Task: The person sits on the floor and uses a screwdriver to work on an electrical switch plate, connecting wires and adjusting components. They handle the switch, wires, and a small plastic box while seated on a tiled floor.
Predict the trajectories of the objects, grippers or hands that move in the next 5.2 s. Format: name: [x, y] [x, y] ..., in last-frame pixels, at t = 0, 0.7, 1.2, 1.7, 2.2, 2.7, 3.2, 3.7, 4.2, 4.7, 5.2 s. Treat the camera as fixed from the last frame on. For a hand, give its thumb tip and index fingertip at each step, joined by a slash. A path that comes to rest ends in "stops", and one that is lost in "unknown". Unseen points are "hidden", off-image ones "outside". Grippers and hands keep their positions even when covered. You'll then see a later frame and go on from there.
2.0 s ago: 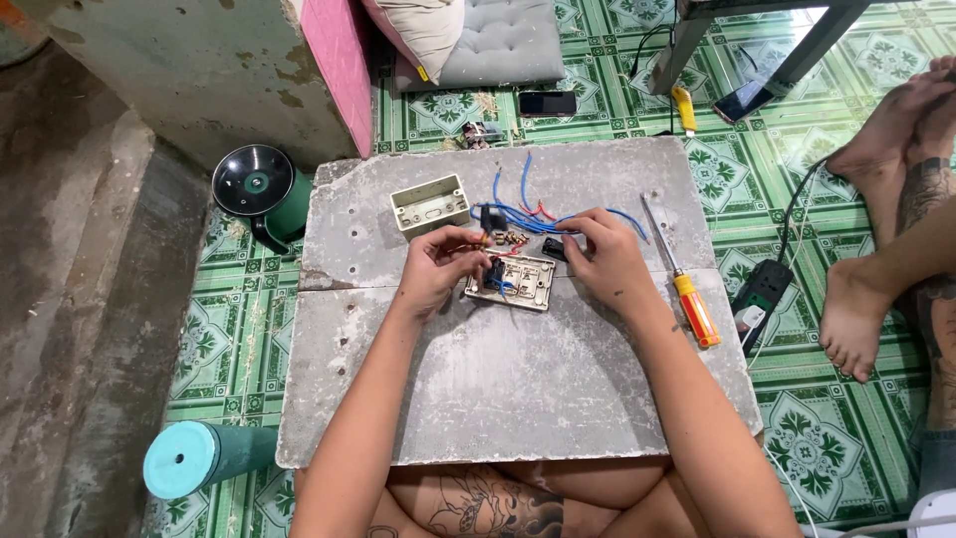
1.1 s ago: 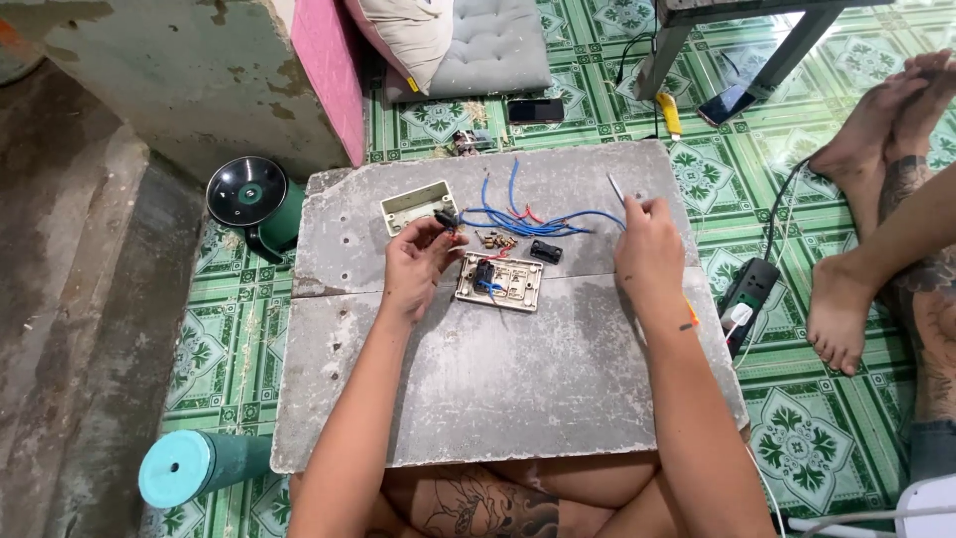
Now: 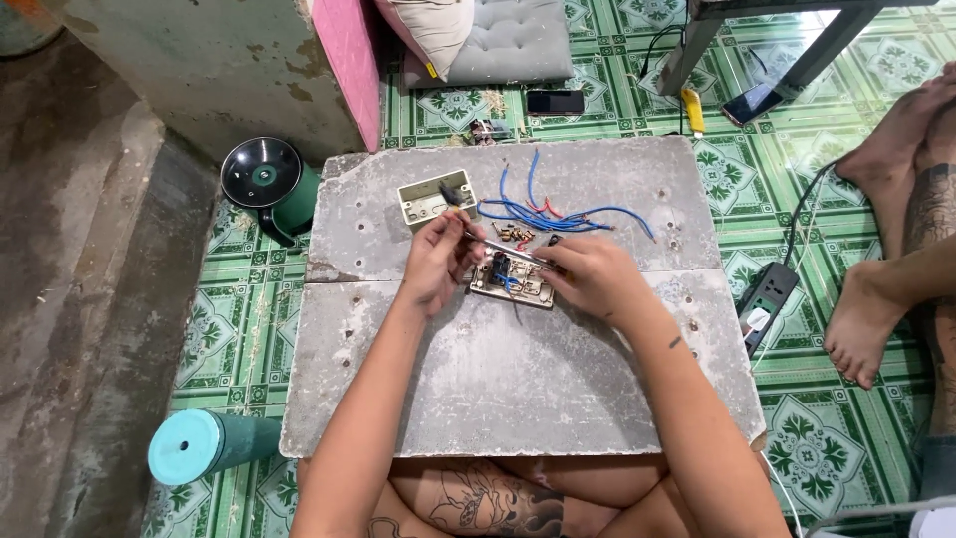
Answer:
screwdriver with red and yellow handle: [538, 262] [529, 251] [528, 250] [534, 248] [532, 248] [530, 247] [530, 240] [565, 212] [589, 219] stops
black plastic part with short red wire: [450, 194] [409, 188] [413, 198] [471, 228] [478, 215] [481, 197] [468, 175] [441, 166] [510, 224] [548, 263] [555, 264]
left hand: [456, 217]/[465, 222] [432, 210]/[443, 206] [434, 211]/[441, 201] [448, 213]/[451, 200] [440, 215]/[444, 193] [439, 213]/[444, 191] [434, 211]/[438, 190] [414, 204]/[416, 183] [468, 223]/[478, 206] [511, 256]/[510, 243] [515, 251]/[514, 244]
right hand: [538, 274]/[535, 256] [548, 268]/[542, 246] [551, 266]/[543, 244] [558, 262]/[554, 242] [553, 264]/[549, 244] [548, 263]/[543, 245] [560, 254]/[547, 236] [587, 238]/[577, 213] [597, 239]/[599, 211] [520, 263]/[516, 243] [522, 251]/[519, 247]

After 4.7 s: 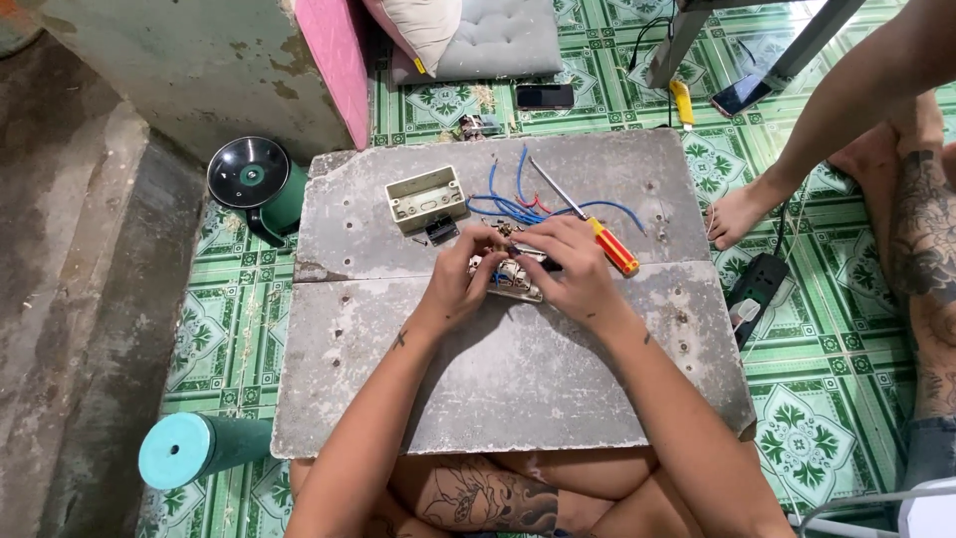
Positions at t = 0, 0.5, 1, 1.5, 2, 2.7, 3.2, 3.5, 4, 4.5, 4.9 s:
black plastic part with short red wire: [541, 259] [548, 260] [553, 263] [537, 280] [522, 296] [517, 300] [530, 298] [527, 301] [524, 302] [521, 303] [512, 304]

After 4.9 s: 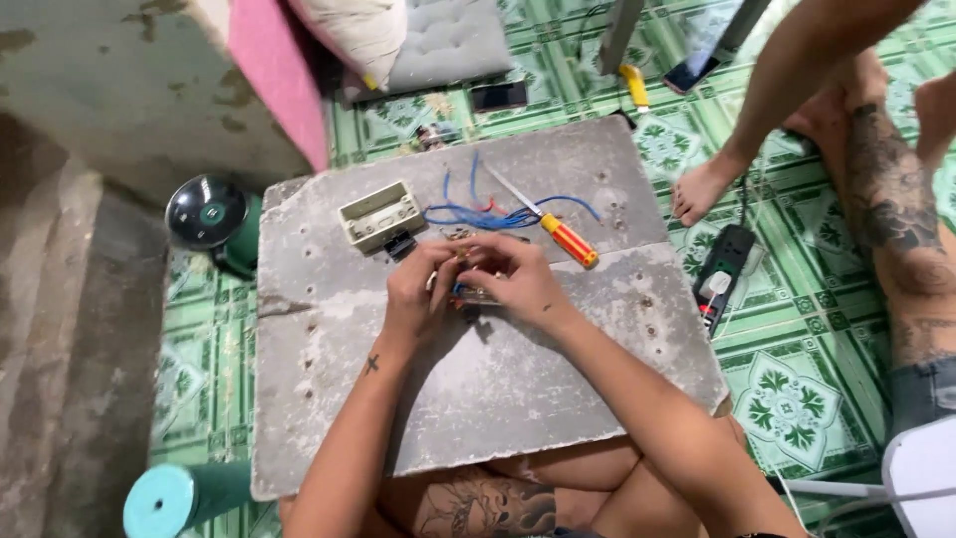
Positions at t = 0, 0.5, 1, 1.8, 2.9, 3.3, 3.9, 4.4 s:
black plastic part with short red wire: [469, 314] [467, 311] [467, 312] [472, 309] [503, 275] hidden hidden hidden
left hand: [462, 254]/[458, 262] [456, 262]/[458, 255] [451, 254]/[453, 272] [452, 253]/[454, 269] [422, 237]/[430, 228] [460, 257]/[469, 241] [421, 274]/[436, 255] [442, 295]/[445, 274]
right hand: [453, 280]/[455, 238] [458, 269]/[461, 234] [458, 276]/[455, 247] [458, 273]/[453, 247] [495, 235]/[480, 219] [474, 253]/[461, 231] [490, 252]/[490, 234] [492, 241]/[489, 230]

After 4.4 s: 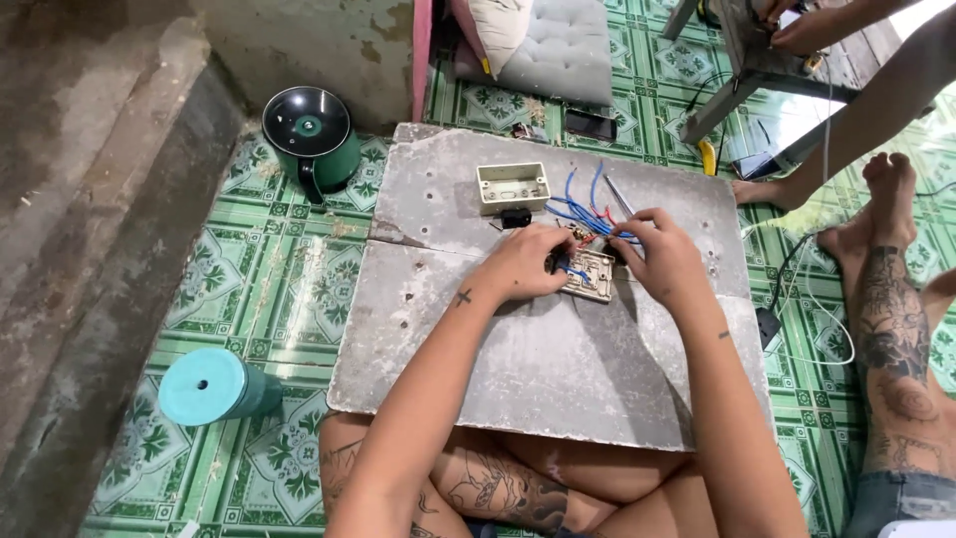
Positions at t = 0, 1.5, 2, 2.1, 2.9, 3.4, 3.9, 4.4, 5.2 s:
white switch plate with wiring: [577, 273] [598, 303] stops
black rectangular switch module: hidden [654, 218] [626, 221] [627, 222] [595, 222] [590, 215] [592, 216] [592, 220] [588, 229]
left hand: [562, 276]/[569, 258] [582, 300]/[598, 276] [588, 244]/[594, 241] [587, 243]/[594, 238] [593, 231]/[595, 211] [588, 220]/[587, 203] [592, 223]/[594, 206] [585, 226]/[590, 206] [583, 224]/[601, 209]
right hand: [616, 243]/[615, 232] [650, 227]/[662, 212] [633, 232]/[639, 208] [632, 230]/[638, 209] [619, 229]/[616, 216] [595, 244]/[586, 228] [608, 231]/[611, 217] [622, 222]/[630, 202] [625, 229]/[624, 212]

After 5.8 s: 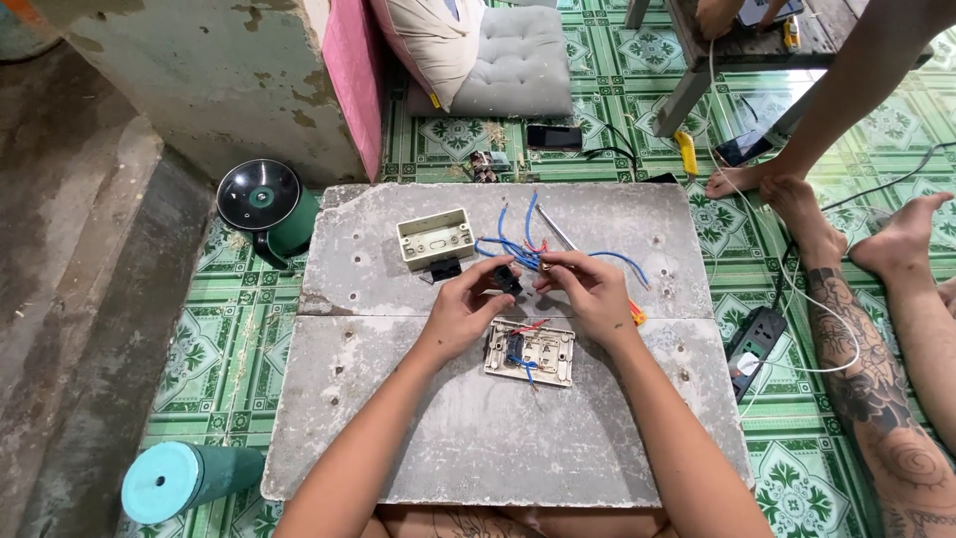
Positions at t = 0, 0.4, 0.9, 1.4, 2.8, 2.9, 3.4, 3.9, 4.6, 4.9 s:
black rectangular switch module: [505, 279] [506, 277] [508, 282] [509, 289] [507, 288] [504, 280] [476, 256] [480, 260] [496, 273] [498, 277]
left hand: [513, 298]/[512, 254] [512, 293]/[507, 256] [511, 289]/[507, 263] [515, 300]/[506, 276] [515, 299]/[512, 268] [513, 293]/[507, 262] [481, 268]/[477, 240] [484, 271]/[475, 239] [512, 298]/[502, 254] [513, 298]/[504, 257]
right hand: [556, 267]/[542, 253] [547, 279]/[539, 264] [535, 285]/[533, 271] [526, 290]/[522, 286] [527, 300]/[520, 293] [532, 292]/[521, 284] [538, 283]/[530, 276] [527, 285]/[521, 271] [540, 275]/[530, 263] [542, 272]/[529, 264]

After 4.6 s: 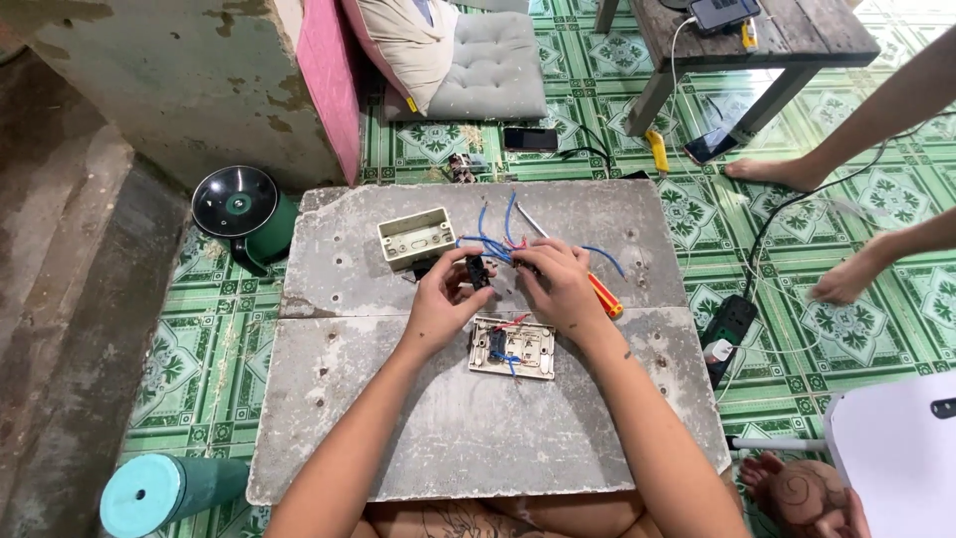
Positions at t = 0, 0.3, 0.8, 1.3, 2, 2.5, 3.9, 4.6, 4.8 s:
black rectangular switch module: [476, 271] [478, 274] [479, 282] [479, 288] [484, 285] [494, 280] [501, 290] [540, 264] [543, 267]
left hand: [493, 293]/[482, 251] [494, 294]/[484, 254] [479, 289]/[493, 272] [484, 293]/[500, 276] [485, 288]/[499, 267] [493, 293]/[494, 265] [495, 285]/[494, 273] [493, 364]/[505, 314] [502, 377]/[507, 319]
right hand: [520, 271]/[510, 259] [522, 267]/[509, 260] [514, 278]/[506, 272] [502, 293]/[498, 292] [505, 294]/[495, 281] [508, 284]/[502, 267] [511, 282]/[492, 275] [541, 282]/[539, 245] [540, 287]/[540, 246]

